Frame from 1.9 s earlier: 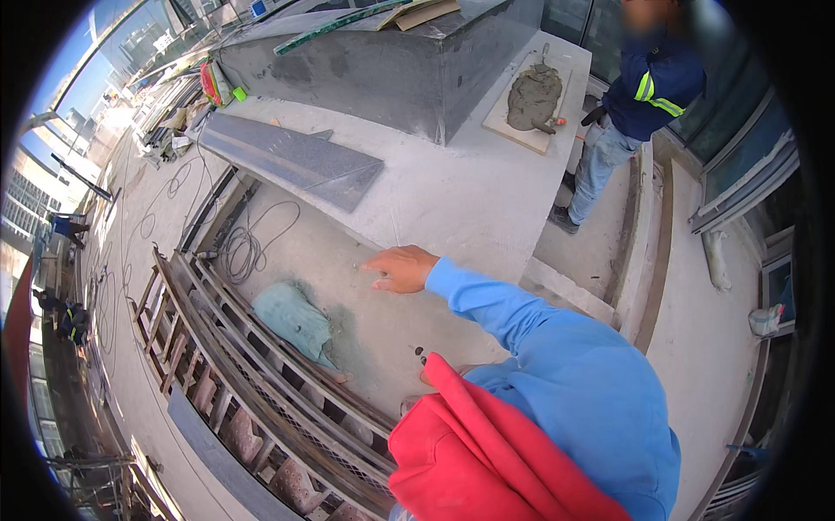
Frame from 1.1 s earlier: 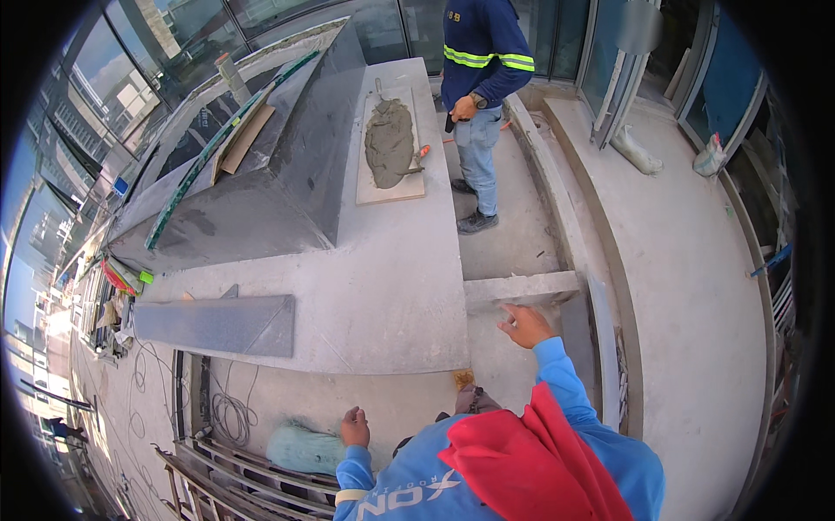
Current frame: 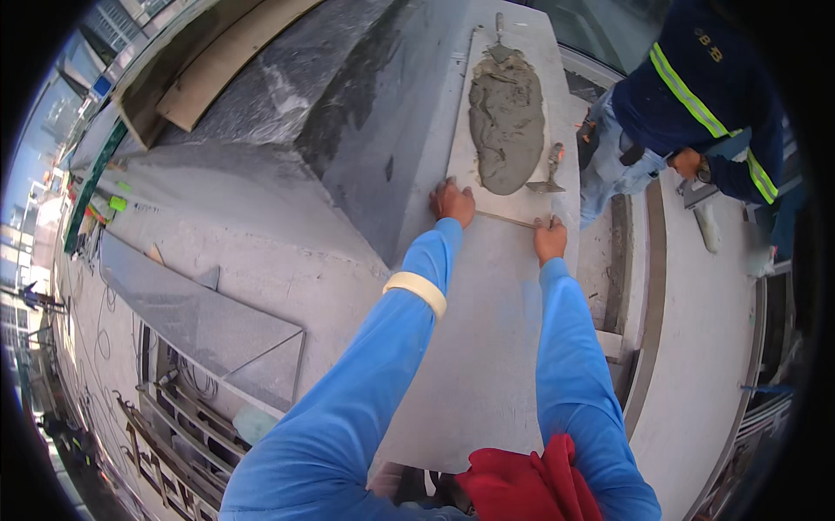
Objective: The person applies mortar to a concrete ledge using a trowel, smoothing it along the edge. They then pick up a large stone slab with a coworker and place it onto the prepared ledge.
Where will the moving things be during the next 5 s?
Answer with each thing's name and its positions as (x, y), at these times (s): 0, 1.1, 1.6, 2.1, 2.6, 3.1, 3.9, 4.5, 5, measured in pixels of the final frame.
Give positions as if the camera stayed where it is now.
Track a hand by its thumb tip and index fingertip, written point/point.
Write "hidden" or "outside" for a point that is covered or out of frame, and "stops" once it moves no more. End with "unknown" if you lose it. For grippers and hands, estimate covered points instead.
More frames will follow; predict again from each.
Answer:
board with wet mortar: (506, 126) (513, 271) (482, 336) (454, 349) (459, 339) (461, 342) (438, 352) (420, 374) (420, 374)
left hand: (467, 190)/(452, 179) (435, 380)/(422, 370) (388, 439)/(378, 428) (336, 436)/(322, 419) (336, 423)/(348, 418) (354, 436)/(378, 426) (317, 422)/(344, 417) (302, 449)/(324, 443) (243, 434)/(262, 428)
right hand: (536, 219)/(551, 215) (529, 402)/(536, 394) (471, 470)/(489, 454) (459, 475)/(467, 461) (534, 456)/(537, 447) (513, 454)/(514, 448) (579, 406)/(586, 396) (663, 133)/(662, 106) (411, 313)/(425, 264)

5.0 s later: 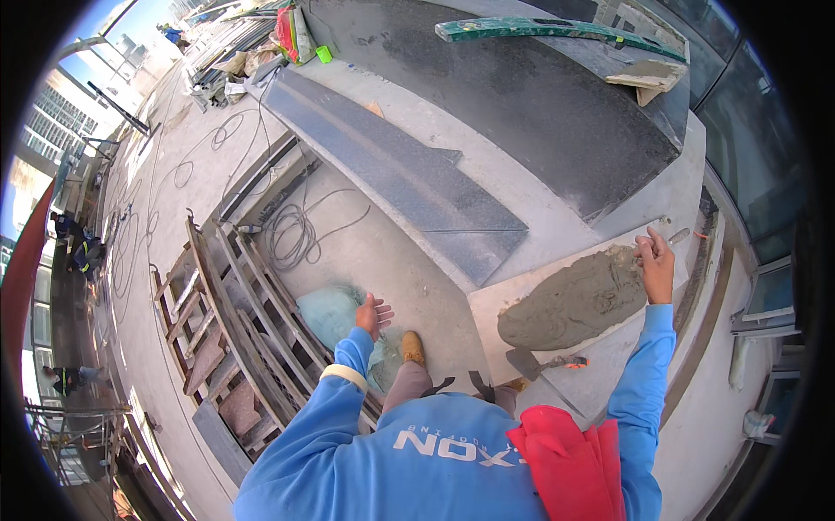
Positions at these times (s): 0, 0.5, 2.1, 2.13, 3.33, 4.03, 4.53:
long gray granite slab: (385, 167) (385, 167) (363, 171) (365, 174) (359, 160) (352, 156) (353, 153)
left hand: (368, 294)/(382, 301) (304, 260)/(315, 266) (294, 75)/(282, 83) (294, 75)/(282, 81) (281, 64)/(281, 73) (268, 60)/(270, 65) (274, 62)/(277, 66)
right hand: (641, 242)/(645, 229) (574, 246)/(588, 237) (329, 172)/(332, 189) (329, 172)/(332, 191) (331, 166)/(332, 169) (319, 145)/(324, 158) (310, 134)/(320, 141)

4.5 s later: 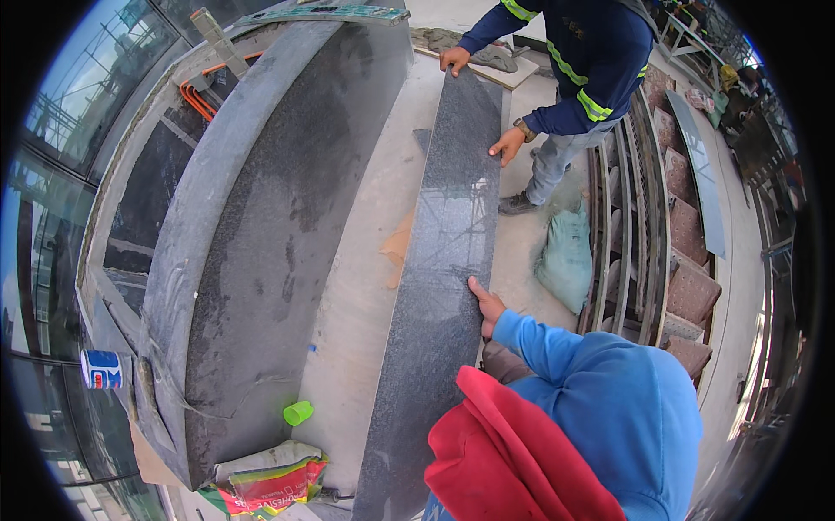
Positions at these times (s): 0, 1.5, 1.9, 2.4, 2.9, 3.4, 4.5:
long gray granite slab: (444, 260) (512, 79) (492, 49) (465, 21) (467, 15) outside outside
left hand: (335, 503)/(339, 499) (413, 242)/(406, 239) (445, 167)/(437, 168) (554, 110)/(544, 140) (584, 72)/(571, 84) (541, 40)/(531, 44) (469, 12)/(461, 17)
right hand: (471, 277)/(460, 287) (537, 89)/(522, 95) (516, 57)/(503, 65) (509, 22)/(503, 50) (487, 15)/(487, 35) outside/(445, 7) (397, 8)/(401, 15)

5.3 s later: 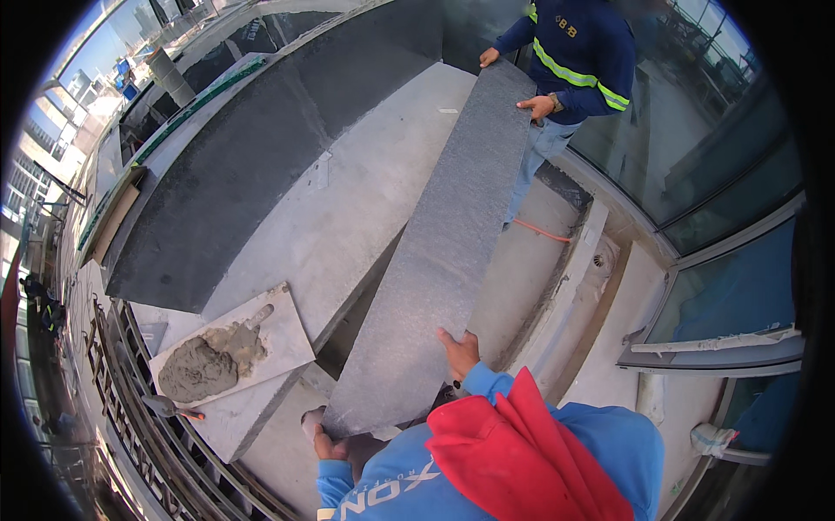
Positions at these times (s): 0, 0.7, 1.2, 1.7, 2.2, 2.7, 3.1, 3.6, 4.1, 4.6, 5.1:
long gray granite slab: (441, 247) (441, 234) (412, 256) (393, 250) (376, 245) (370, 250) (367, 251) (353, 219) (360, 219) (358, 214) (351, 226)
left hand: (314, 423)/(326, 414) (330, 390)/(341, 384) (329, 386)/(339, 384) (325, 381)/(331, 378) (321, 375)/(329, 372) (320, 378)/(327, 372) (330, 374)/(335, 372) (309, 386)/(323, 379) (308, 391)/(327, 388) (312, 386)/(328, 383) (317, 376)/(336, 377)
right hand: (439, 328)/(445, 328) (428, 307)/(439, 313) (409, 300)/(425, 305) (391, 277)/(401, 283) (370, 254)/(381, 257) (357, 243)/(376, 248) (354, 264)/(352, 231) (325, 257)/(321, 236) (321, 261)/(321, 240) (324, 263)/(321, 244) (330, 257)/(328, 241)

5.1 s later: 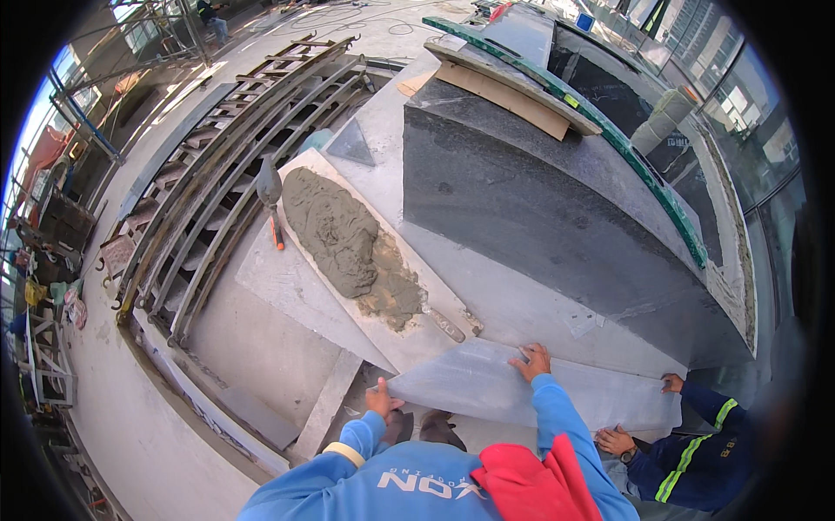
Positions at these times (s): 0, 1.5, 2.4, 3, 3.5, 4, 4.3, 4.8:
long gray granite slab: (548, 388) (528, 385) (542, 377) (542, 377) hidden hidden hidden hidden
left hand: (381, 376)/(383, 388) (183, 372)/(189, 374) (169, 222)/(170, 227) (206, 144)/(208, 150) (317, 42)/(318, 47) (343, 36)/(343, 41) (338, 34)/(339, 37) outside
right hand: (510, 362)/(522, 350) (455, 375)/(473, 371) (265, 174)/(279, 164) (298, 76)/(309, 65) (368, 66)/(382, 63) (421, 21)/(431, 20) (438, 11)/(447, 10) outside

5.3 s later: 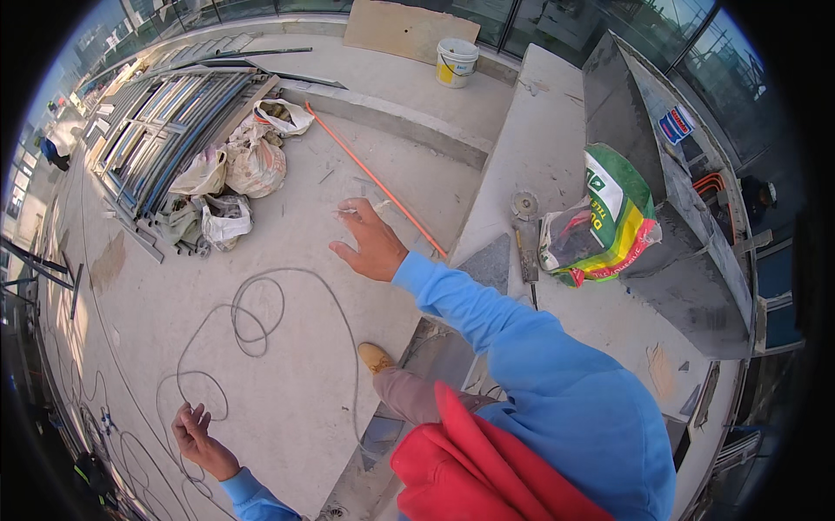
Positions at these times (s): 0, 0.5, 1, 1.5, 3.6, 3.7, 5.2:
left hand: (188, 418)/(195, 411) (274, 402)/(279, 408) (248, 111)/(246, 120) (361, 59)/(356, 62) (467, 21)/(484, 24) (471, 21)/(487, 23) (466, 156)/(469, 163)
right hand: (336, 246)/(337, 215) (486, 120)/(505, 106) (453, 34)/(470, 23) (520, 44)/(536, 43) outside outside (310, 165)/(299, 175)

